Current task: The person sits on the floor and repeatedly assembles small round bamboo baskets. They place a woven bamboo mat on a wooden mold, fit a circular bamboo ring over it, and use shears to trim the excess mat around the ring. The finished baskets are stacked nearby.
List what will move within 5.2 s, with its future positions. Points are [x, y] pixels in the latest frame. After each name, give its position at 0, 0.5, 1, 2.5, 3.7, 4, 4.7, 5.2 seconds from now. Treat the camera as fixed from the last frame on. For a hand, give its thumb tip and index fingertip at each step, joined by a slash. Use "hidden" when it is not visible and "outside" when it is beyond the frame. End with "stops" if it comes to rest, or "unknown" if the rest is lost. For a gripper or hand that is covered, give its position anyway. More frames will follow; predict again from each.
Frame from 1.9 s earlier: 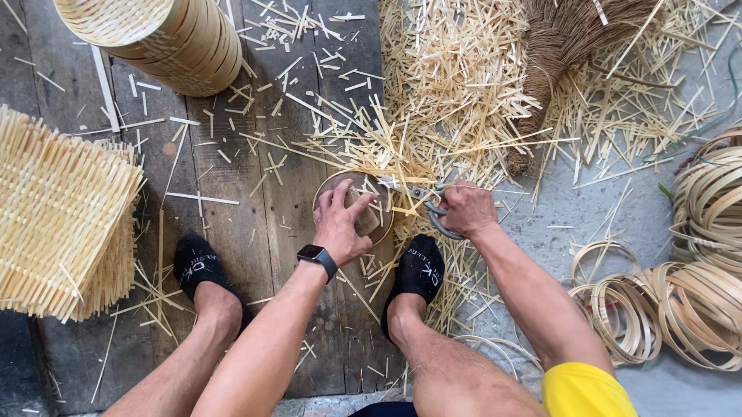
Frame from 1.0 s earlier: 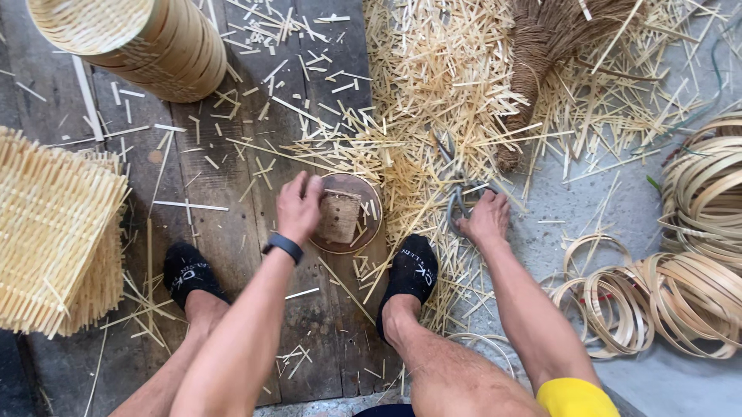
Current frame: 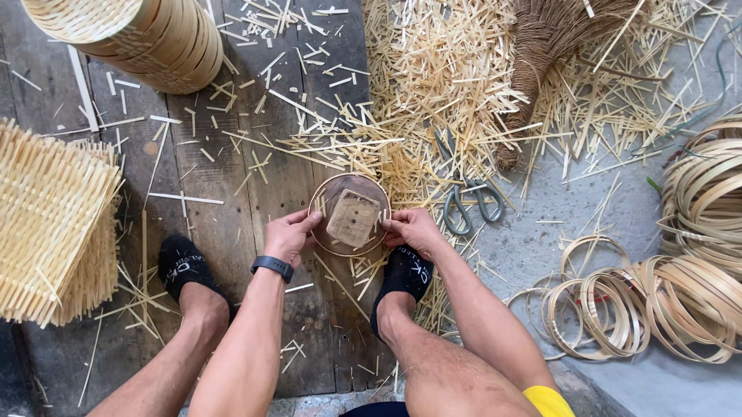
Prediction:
round wooden mold: [350, 215] [347, 203] [361, 202] [381, 242] [320, 223] [304, 214] [283, 236] hidden
small round bamboo basket: [349, 215] [348, 204] [350, 197] [163, 13] outside stops
woven bamboo mat (basket body): [49, 220] [49, 220] [49, 220] [49, 220] [49, 220] [49, 220] [175, 197] [314, 204]
left hand: [317, 215]/[313, 211] [333, 235]/[338, 230] [327, 229]/[326, 214] [188, 97]/[202, 80] [295, 195]/[300, 189] [129, 210]/[23, 174] [208, 238]/[218, 233] [279, 216]/[264, 202]
right hand: [383, 223]/[382, 225] [380, 228]/[380, 223] [390, 214]/[399, 199] [413, 245]/[390, 229] [378, 198]/[352, 200] [362, 220]/[357, 222] [387, 198]/[362, 202] [354, 210]/[358, 197]

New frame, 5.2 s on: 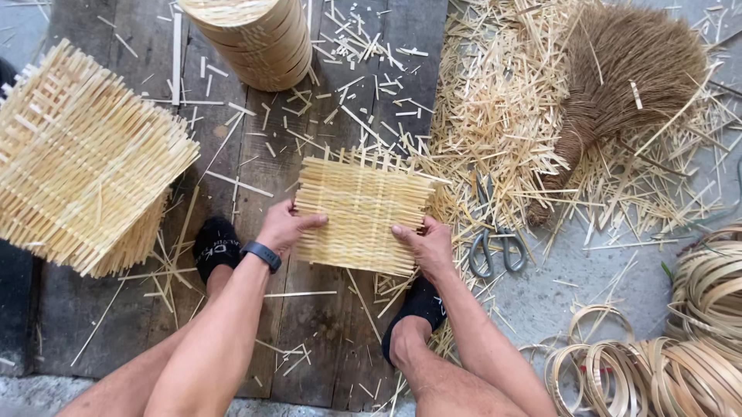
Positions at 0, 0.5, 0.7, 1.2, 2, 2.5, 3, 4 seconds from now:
woven bamboo mat (basket body): [362, 215] [372, 207] [364, 195] [379, 211] stops
thin bamboo ring: hidden hidden hidden [555, 314] [616, 295] [466, 348] [407, 267] [395, 230]
small bunch of bamboo rings: [591, 380] [591, 380] [591, 380] [548, 307] [561, 310] stops
left hand: [325, 219]/[312, 204] [332, 212]/[323, 197] [313, 202]/[291, 181] [284, 191]/[263, 175] [442, 233]/[446, 212] [427, 195]/[448, 252] [338, 171]/[357, 214] [354, 170]/[343, 195]
right hand: [396, 229]/[400, 219] [424, 231]/[439, 218] [538, 287]/[581, 286] [528, 308]/[532, 303] [603, 278]/[601, 269] [433, 273]/[455, 263] [450, 213]/[447, 186] [473, 188]/[474, 231]

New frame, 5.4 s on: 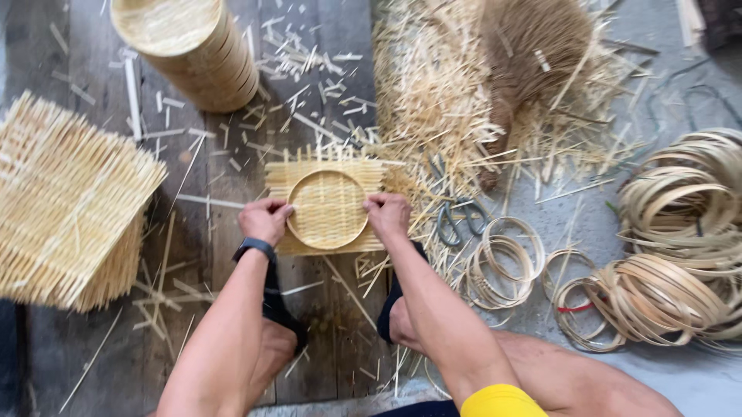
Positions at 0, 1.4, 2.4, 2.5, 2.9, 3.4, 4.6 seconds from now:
metal shears: [454, 208] [454, 208] [454, 208] [454, 208] [445, 208] [457, 200] [386, 204]
round wooden mold: hidden hidden hidden hidden [330, 228] [336, 193] [348, 209]
woven bamboo mat (basket body): [327, 205] [351, 191] [336, 207] [336, 198] [330, 229] [332, 193] [344, 207]
thin bamboo ring: [327, 208] [342, 207] [336, 208] [336, 199] hidden hidden hidden
left hand: [290, 207]/[284, 201] [325, 180]/[329, 174] [338, 183]/[330, 171] [338, 193]/[329, 173] [329, 275]/[337, 260] [351, 224]/[335, 178] [358, 234]/[338, 180]
right hand: [367, 203]/[370, 199] [320, 254]/[322, 192] [386, 145]/[383, 158] [427, 159]/[440, 166] [444, 225]/[456, 213] [461, 221]/[456, 219] [403, 212]/[419, 204]

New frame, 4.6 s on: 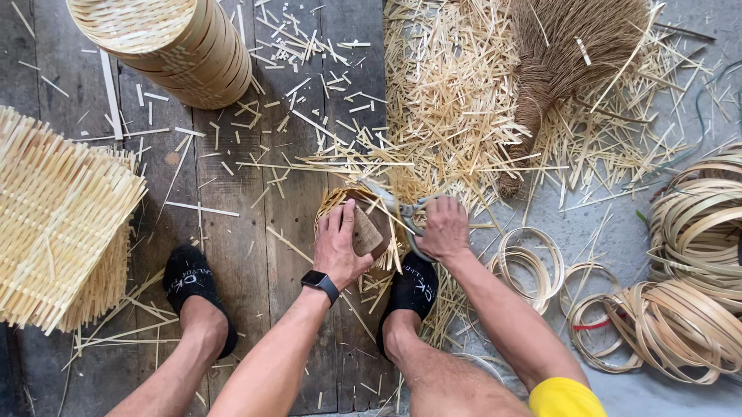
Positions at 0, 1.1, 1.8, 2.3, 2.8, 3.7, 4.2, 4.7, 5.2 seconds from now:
metal shears: [401, 212] [406, 218] [407, 215] [403, 216] [404, 223] [401, 218] [403, 217] [457, 198] [453, 198]
round wooden mold: [358, 227] [354, 231] [353, 239] [352, 237] [353, 239] [352, 239] [351, 239] [355, 240] [362, 245]
woven bamboo mat (basket body): [354, 225] [352, 231] [349, 236] [349, 236] [350, 237] [349, 239] [349, 239] [355, 239] [361, 242]
left hand: [368, 253]/[348, 196] [360, 257]/[350, 202] [346, 262]/[366, 219] [367, 262]/[344, 207] [343, 269]/[372, 216] [350, 267]/[372, 217] [363, 272]/[371, 231] [349, 216]/[324, 192] [362, 204]/[357, 198]
right hand: [419, 221]/[438, 213] [416, 233]/[438, 215] [425, 226]/[438, 211] [412, 228]/[432, 214] [414, 228]/[434, 219] [420, 228]/[433, 220] [428, 226]/[435, 216] [451, 220]/[477, 206] [388, 230]/[389, 228]

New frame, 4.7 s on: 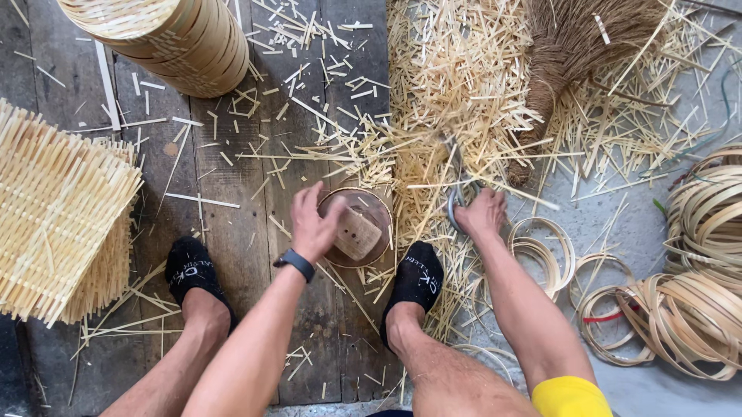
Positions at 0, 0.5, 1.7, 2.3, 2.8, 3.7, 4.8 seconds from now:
round wooden mold: [354, 229] [361, 234] [347, 221] [370, 225] [385, 250] [389, 247] [329, 217]
woven bamboo mat (basket body): [354, 228] [361, 231] [348, 221] [357, 212] [307, 219] outside outside
left hand: [348, 205]/[322, 181] [361, 192]/[357, 186] [336, 248]/[341, 247] [353, 225]/[348, 207] [287, 199]/[270, 191] [111, 19]/[130, 14] [107, 206]/[90, 194]
right hand: [453, 207]/[481, 194] [388, 219]/[390, 216] [378, 239]/[378, 243] [357, 247]/[379, 215] [411, 252]/[397, 229] [417, 244]/[407, 223] [362, 225]/[360, 230]

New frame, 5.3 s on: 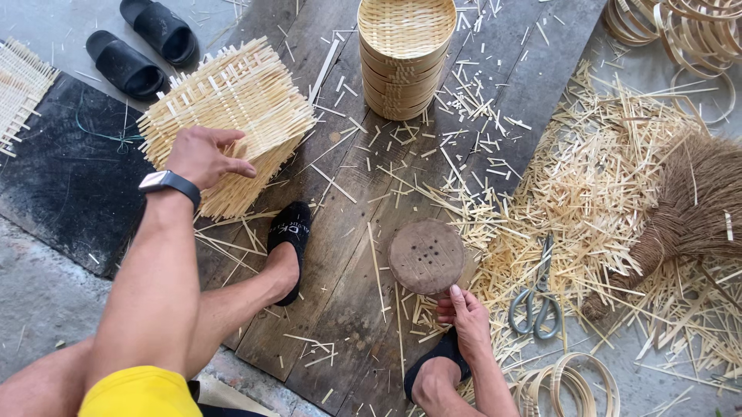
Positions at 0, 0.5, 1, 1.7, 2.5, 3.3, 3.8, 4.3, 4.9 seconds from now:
square woven bamboo mat: [230, 116] [233, 113] [266, 99] [424, 175] [426, 252] [429, 247] [441, 246] stops
square woven bamboo mat: hidden hidden [273, 149] [360, 195] [350, 190] stops
thin bamboo ring: hidden hidden hidden hidden hidden hidden hidden [590, 410] outside
left hand: [252, 175]/[239, 136] [251, 190]/[233, 134] [232, 117]/[254, 113] [392, 222]/[409, 209] [388, 234]/[383, 222] [403, 285]/[399, 285] [401, 287]/[400, 289] [427, 320]/[422, 313] [457, 327]/[457, 321]
right hand: [456, 289]/[445, 294] [454, 289]/[443, 291] [472, 288]/[457, 289] [517, 276]/[475, 268] [462, 269]/[465, 264] [461, 268]/[466, 262] [507, 300]/[520, 296] [552, 405]/[573, 399] outside

